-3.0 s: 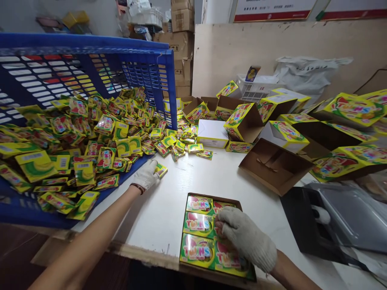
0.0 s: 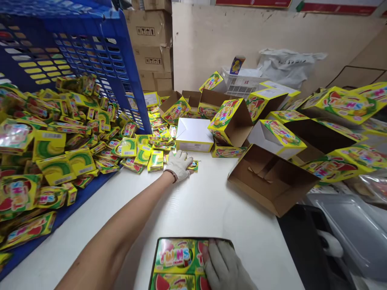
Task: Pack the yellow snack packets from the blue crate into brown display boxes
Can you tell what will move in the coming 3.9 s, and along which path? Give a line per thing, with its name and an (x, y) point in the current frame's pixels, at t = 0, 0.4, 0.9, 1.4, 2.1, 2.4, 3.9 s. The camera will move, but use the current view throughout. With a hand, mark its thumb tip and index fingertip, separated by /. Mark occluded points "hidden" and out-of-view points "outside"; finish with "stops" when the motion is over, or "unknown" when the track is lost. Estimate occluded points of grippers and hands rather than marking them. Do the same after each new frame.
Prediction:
yellow snack packet: (192, 166) (166, 213) (114, 253) (119, 254) outside hidden hidden
yellow snack packet: hidden hidden (151, 192) (151, 192) (151, 192) (151, 192) (161, 227)
left hand: (192, 173)/(193, 163) (170, 219)/(166, 201) (133, 257)/(140, 230) (136, 232)/(143, 207) (154, 201)/(153, 189) (142, 186)/(142, 178) (165, 256)/(159, 218)

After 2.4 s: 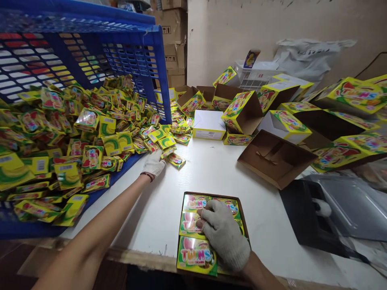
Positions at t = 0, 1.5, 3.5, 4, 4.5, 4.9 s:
filled yellow display box: (212, 235) (215, 238) (215, 238) (215, 238) (208, 223) (214, 234)
yellow snack packet: (176, 161) (189, 179) (241, 192) (222, 227) hidden hidden
yellow snack packet: hidden (179, 153) (179, 153) (179, 153) (180, 148) (226, 199)
left hand: (169, 159)/(168, 154) (194, 190)/(187, 172) (220, 211)/(213, 220) (237, 285)/(233, 280) (182, 151)/(179, 149) (213, 187)/(212, 186)
right hand: (202, 216)/(199, 218) (198, 198)/(194, 194) (245, 190)/(234, 180) (222, 218)/(220, 225) (223, 219)/(216, 210) (227, 191)/(220, 188)

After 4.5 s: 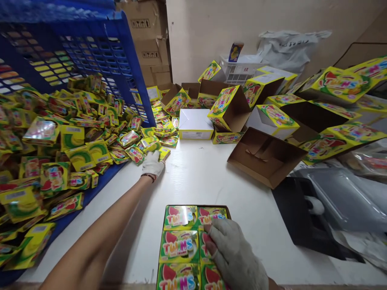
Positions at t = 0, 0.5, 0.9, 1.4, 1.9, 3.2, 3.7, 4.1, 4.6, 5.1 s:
filled yellow display box: (195, 250) (201, 266) (201, 260) (202, 257) (203, 257) (196, 216) (196, 216) (200, 245) (202, 261) (203, 260)
clear plastic lid: hidden hidden hidden hidden hidden (345, 188) outside outside (190, 250) (201, 250)
yellow snack packet: (163, 155) (211, 223) hidden hidden hidden hidden hidden hidden hidden hidden
left hand: (167, 157)/(163, 155) (199, 202)/(199, 200) (191, 229)/(189, 206) (197, 241)/(199, 214) outside/(206, 230) unknown
right hand: (213, 238)/(205, 228) (216, 204)/(209, 201) (212, 215)/(206, 206) (227, 197)/(222, 192) (202, 220)/(204, 198) (324, 197)/(329, 204) unknown

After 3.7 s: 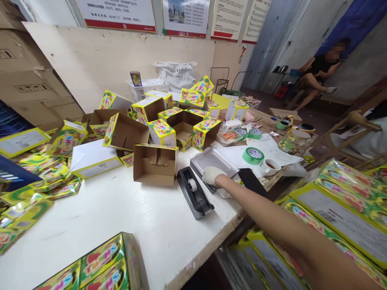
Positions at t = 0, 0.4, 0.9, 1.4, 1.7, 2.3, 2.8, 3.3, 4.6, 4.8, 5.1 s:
filled yellow display box: (97, 270) outside outside outside outside outside outside outside outside outside (102, 271)
clear plastic lid: (199, 160) (182, 149) outside outside outside outside outside outside outside outside (107, 261)

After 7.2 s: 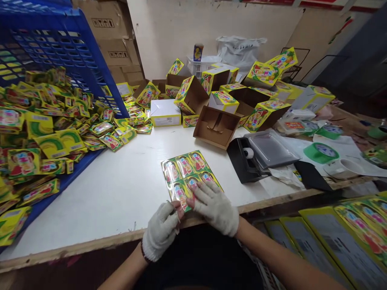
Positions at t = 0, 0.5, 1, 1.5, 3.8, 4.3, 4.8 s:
filled yellow display box: (190, 181) (192, 176) (196, 173) (196, 171) (217, 177) outside outside
clear plastic lid: (190, 180) (192, 174) (196, 171) (196, 170) (218, 164) hidden outside
left hand: (178, 214)/(185, 210) (181, 207)/(187, 208) (186, 204)/(193, 200) (184, 202)/(191, 201) unknown
right hand: (197, 211)/(186, 201) (273, 167)/(267, 168) (275, 178)/(274, 182) (253, 186)/(257, 192) (263, 189)/(248, 177) unknown

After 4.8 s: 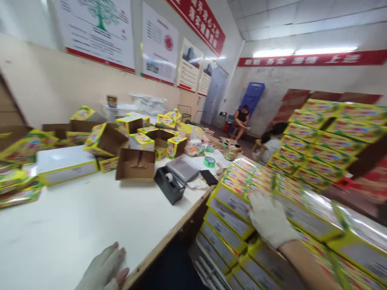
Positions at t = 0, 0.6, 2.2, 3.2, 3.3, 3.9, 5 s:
empty brown display box: (135, 165) (130, 169) outside outside outside (112, 226) (124, 225)
right hand: (249, 205)/(245, 193) (135, 189)/(132, 188) unknown

